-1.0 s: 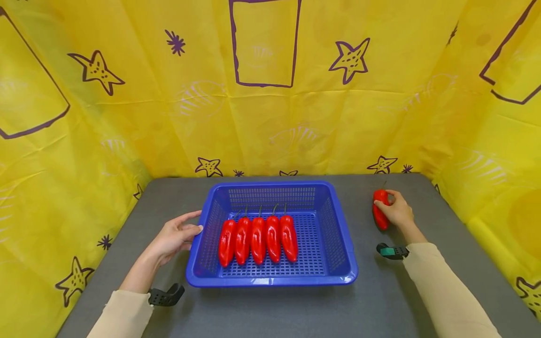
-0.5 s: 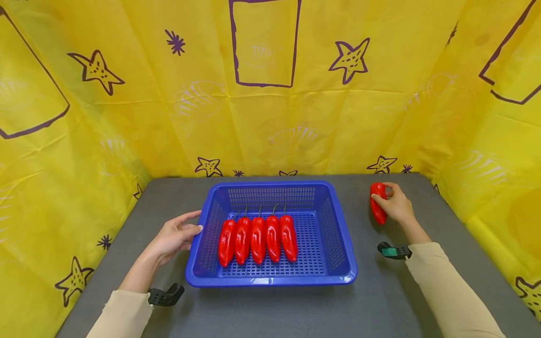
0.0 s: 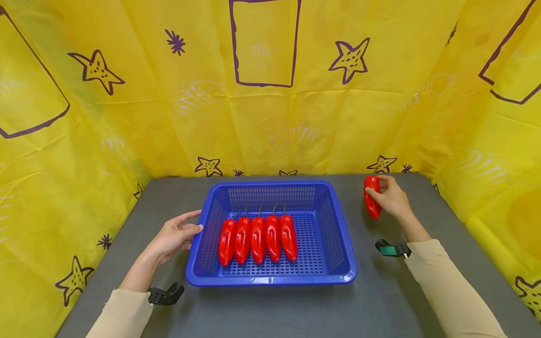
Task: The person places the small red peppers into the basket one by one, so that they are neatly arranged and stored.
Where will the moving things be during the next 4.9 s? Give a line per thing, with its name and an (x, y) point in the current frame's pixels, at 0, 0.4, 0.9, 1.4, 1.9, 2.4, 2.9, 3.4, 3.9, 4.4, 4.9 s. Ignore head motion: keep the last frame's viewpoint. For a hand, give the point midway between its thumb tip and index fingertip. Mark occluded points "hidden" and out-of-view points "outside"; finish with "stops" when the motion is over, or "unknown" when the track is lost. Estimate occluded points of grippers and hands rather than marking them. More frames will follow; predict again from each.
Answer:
small red pepper: (372, 196) (365, 192) (354, 187) (340, 186) (325, 190) (317, 196) (310, 204) (306, 213) (304, 222) (303, 227) (303, 231)
right hand: (373, 182) (365, 178) (354, 173) (338, 172) (322, 176) (312, 182) (306, 191) (301, 200) (298, 210) (297, 216) (297, 220)

